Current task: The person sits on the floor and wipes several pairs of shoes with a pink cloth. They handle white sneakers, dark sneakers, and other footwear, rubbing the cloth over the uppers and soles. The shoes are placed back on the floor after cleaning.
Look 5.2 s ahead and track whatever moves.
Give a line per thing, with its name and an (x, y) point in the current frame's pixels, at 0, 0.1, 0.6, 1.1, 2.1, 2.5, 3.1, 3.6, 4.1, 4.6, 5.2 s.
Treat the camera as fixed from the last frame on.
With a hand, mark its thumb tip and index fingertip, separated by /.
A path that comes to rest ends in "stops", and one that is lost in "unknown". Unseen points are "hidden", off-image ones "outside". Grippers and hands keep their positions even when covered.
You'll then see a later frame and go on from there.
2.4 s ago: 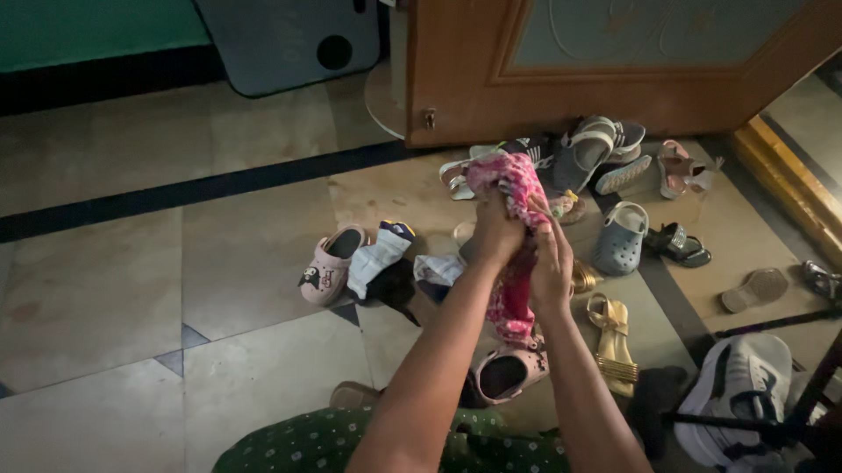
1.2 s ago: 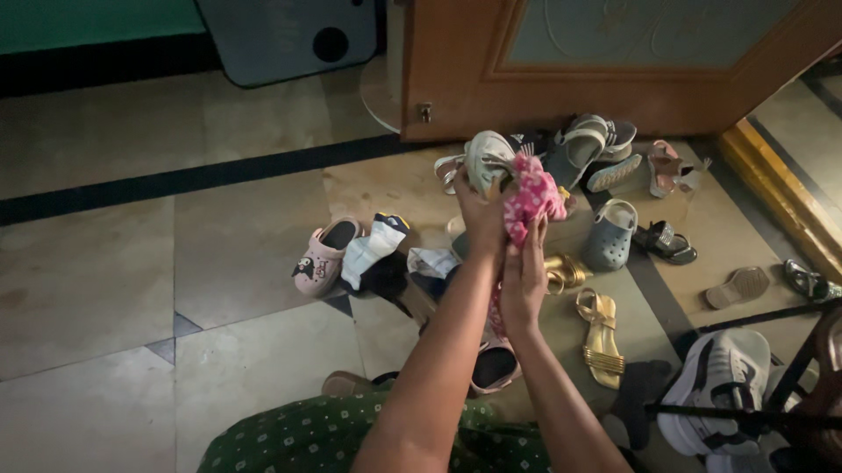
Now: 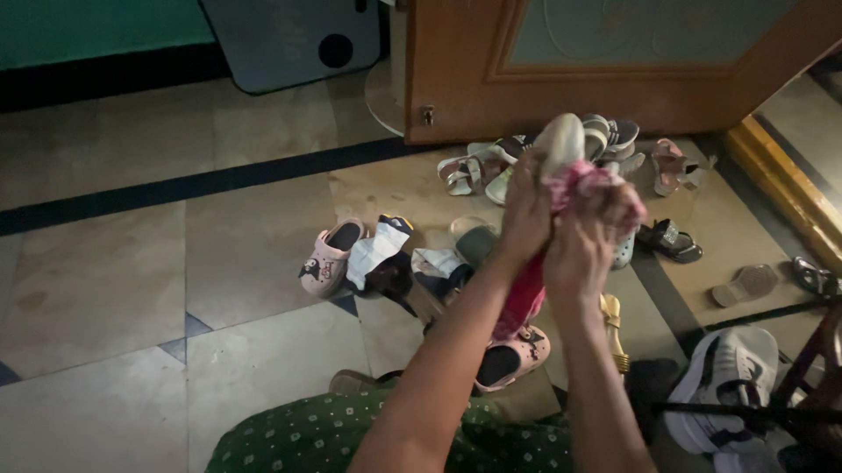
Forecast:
white sneaker with strap: (558, 151) (543, 147) (540, 154) (555, 182) (550, 180) (505, 167) (490, 169) (470, 180) (490, 185) (498, 177) (480, 192)
pink patterned cloth: (559, 217) (552, 216) (531, 230) (553, 242) (550, 241) (506, 266) (502, 251) (504, 259) (504, 266) (497, 262) (541, 269)
left hand: (547, 173)/(542, 147) (526, 162)/(526, 146) (518, 174)/(523, 158) (545, 206)/(553, 183) (527, 212)/(541, 181) (481, 175)/(481, 150) (487, 187)/(477, 173) (459, 185)/(450, 172) (465, 191)/(488, 182) (477, 199)/(492, 192) (448, 196)/(461, 184)
right hand: (567, 214)/(569, 187) (546, 223)/(545, 200) (546, 221)/(549, 184) (577, 199)/(600, 170) (571, 205)/(593, 168) (514, 232)/(508, 202) (521, 234)/(517, 188) (529, 238)/(533, 190) (543, 227)/(540, 184) (523, 227)/(493, 210) (616, 217)/(596, 208)

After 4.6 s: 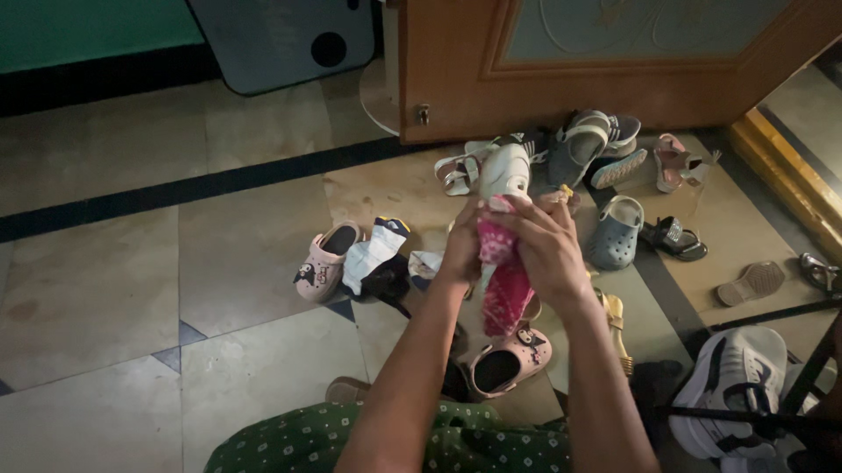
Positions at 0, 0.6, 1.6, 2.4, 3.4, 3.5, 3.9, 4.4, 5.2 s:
white sneaker with strap: (504, 181) (485, 197) (505, 204) (509, 208) (499, 208) (498, 208) (501, 212) (510, 218) (493, 214)
pink patterned cloth: (503, 269) (548, 276) (533, 298) (542, 295) (537, 309) (535, 311) (530, 312) (524, 315) (532, 315)
left hand: (482, 204)/(498, 196) (452, 201)/(465, 188) (519, 249)/(487, 186) (515, 247)/(487, 185) (508, 247)/(483, 231) (508, 246)/(484, 230) (511, 255)/(494, 235) (512, 265)/(504, 237) (500, 245)/(483, 227)
right hand: (529, 234)/(497, 216) (626, 222)/(605, 212) (554, 225)/(555, 218) (566, 233)/(573, 197) (543, 225)/(531, 223) (540, 229)/(530, 221) (534, 226)/(546, 194) (513, 237)/(534, 217) (532, 240)/(523, 212)

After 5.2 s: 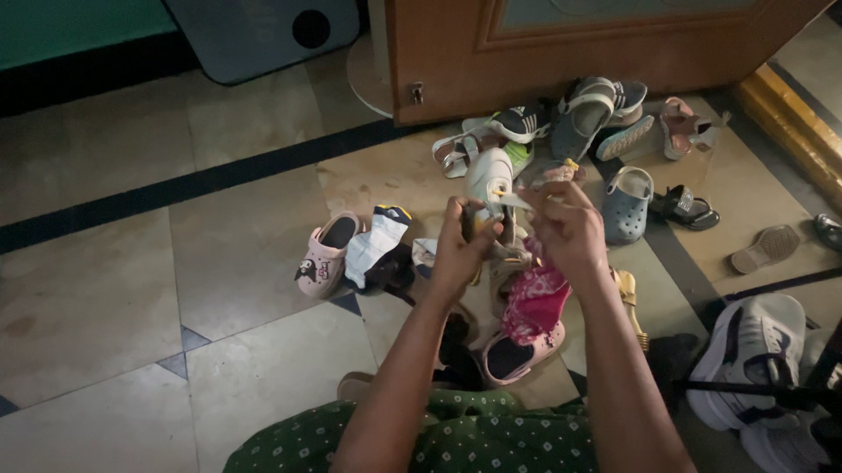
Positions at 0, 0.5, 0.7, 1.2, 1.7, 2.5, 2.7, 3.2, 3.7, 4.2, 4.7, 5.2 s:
white sneaker with strap: (491, 193) (494, 192) (495, 192) (499, 193) (503, 194) (505, 196) (503, 194) (503, 191) (486, 187) (486, 184) stops
pink patterned cloth: (537, 297) (538, 296) (536, 297) (536, 299) (537, 295) (532, 287) (529, 287) (524, 291) (516, 288) (514, 292) (507, 283) (516, 279)
left hand: (500, 225)/(481, 207) (503, 231)/(486, 208) (504, 233)/(488, 209) (508, 238)/(494, 211) (511, 240)/(494, 211) (510, 241)/(492, 216) (509, 240)/(490, 213) (505, 235)/(485, 212) (501, 224)/(470, 207) (496, 229)/(465, 203) (497, 222)/(460, 195) (489, 227)/(464, 195)
right hand: (534, 219)/(523, 189) (534, 223)/(518, 196) (531, 223)/(517, 196) (527, 230)/(511, 207) (528, 221)/(511, 201) (527, 225)/(516, 213) (527, 220)/(514, 211) (514, 233)/(496, 204) (510, 226)/(494, 201) (489, 233)/(491, 202) (512, 214)/(505, 199) (536, 199)/(536, 184)

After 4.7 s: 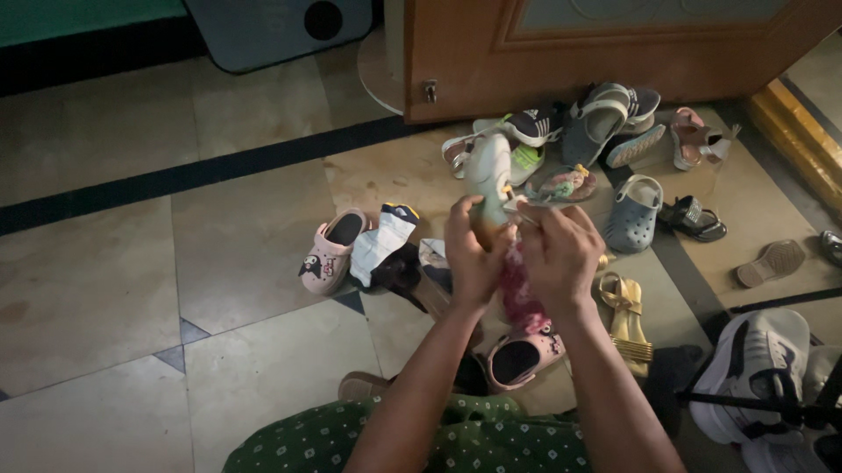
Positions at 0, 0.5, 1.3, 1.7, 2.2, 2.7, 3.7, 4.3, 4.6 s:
white sneaker with strap: (489, 184) (495, 185) (509, 193) (497, 186) (482, 182) (486, 191) (475, 190) (465, 186) (475, 175)
pink patterned cloth: (521, 289) (529, 285) (527, 289) (530, 295) (531, 312) (536, 314) (546, 270) (506, 268) (514, 256)
left hand: (511, 226)/(475, 197) (502, 231)/(479, 197) (501, 235)/(504, 195) (501, 220)/(487, 186) (491, 234)/(469, 174) (497, 229)/(487, 189) (494, 223)/(484, 193) (477, 222)/(475, 195) (483, 224)/(492, 199)
right hand: (530, 219)/(523, 204) (553, 204)/(554, 189) (534, 215)/(535, 202) (529, 243)/(518, 224) (520, 246)/(510, 217) (518, 278)/(512, 220) (580, 209)/(595, 212) (497, 279)/(492, 240) (502, 286)/(492, 240)

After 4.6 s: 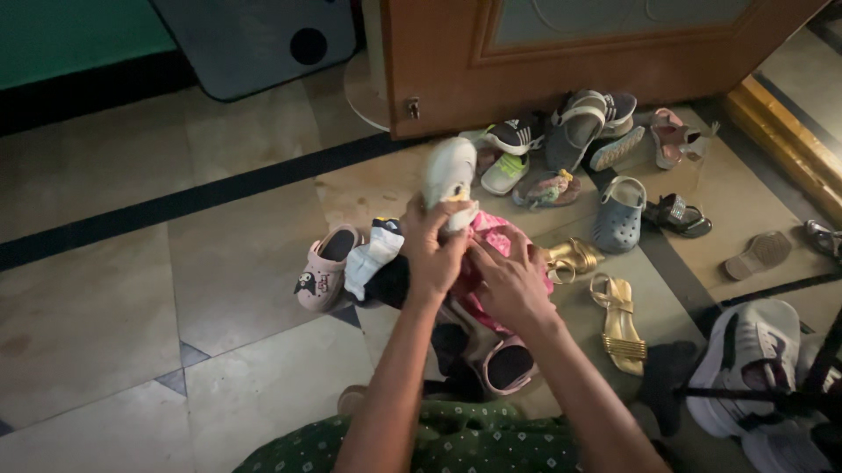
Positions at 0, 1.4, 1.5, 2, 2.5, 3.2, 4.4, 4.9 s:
white sneaker with strap: (451, 184) (501, 203) (482, 191) (481, 195) (471, 201) (487, 209) (494, 210) (497, 216)
pink patterned cloth: (497, 260) (512, 305) (511, 306) (518, 293) (524, 295) (521, 298) (514, 297) (522, 306)
left hand: (463, 231)/(468, 206) (495, 234)/(473, 191) (475, 220)/(462, 191) (469, 219)/(469, 203) (445, 223)/(463, 216) (465, 230)/(479, 227) (473, 230)/(482, 225) (468, 228)/(479, 236)
right hand: (488, 290)/(475, 247) (509, 276)/(504, 259) (511, 275)/(503, 249) (518, 251)/(510, 231) (510, 244)/(521, 232) (505, 237)/(510, 238) (511, 248)/(516, 244) (501, 261)/(505, 261)

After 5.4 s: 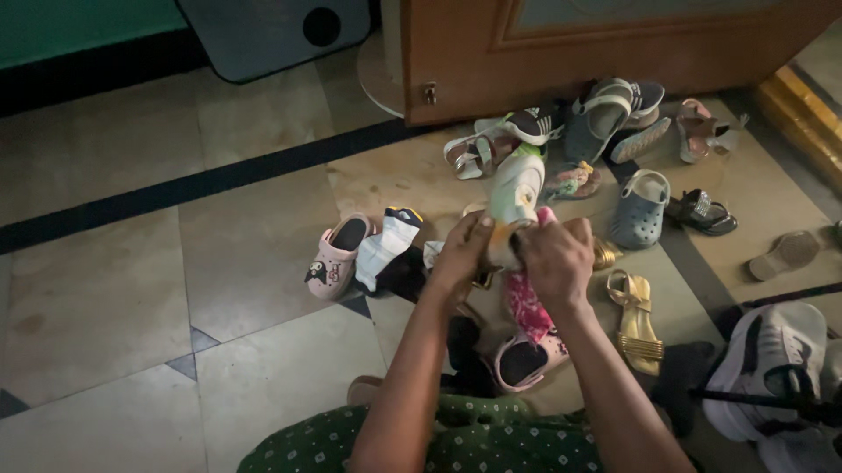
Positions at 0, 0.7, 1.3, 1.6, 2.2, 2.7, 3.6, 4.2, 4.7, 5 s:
pink patterned cloth: (529, 292) (534, 302) (552, 275) (556, 289) (553, 291) (555, 296) (559, 286) (551, 288) (550, 290) (547, 299)
left hand: (487, 221)/(496, 215) (501, 254)/(482, 209) (495, 232)/(504, 208) (504, 231)/(512, 197) (513, 244)/(522, 199) (513, 245)/(524, 206) (509, 249)/(526, 200) (504, 244)/(513, 198) (509, 240)/(515, 194) (507, 250)/(520, 198)
right hand: (524, 239)/(524, 233) (519, 247)/(513, 239) (557, 228)/(552, 213) (534, 247)/(536, 211) (529, 248)/(535, 214) (532, 247)/(541, 226) (545, 239)/(550, 225) (545, 236)/(548, 223) (526, 235)/(538, 214) (530, 231)/(529, 215)

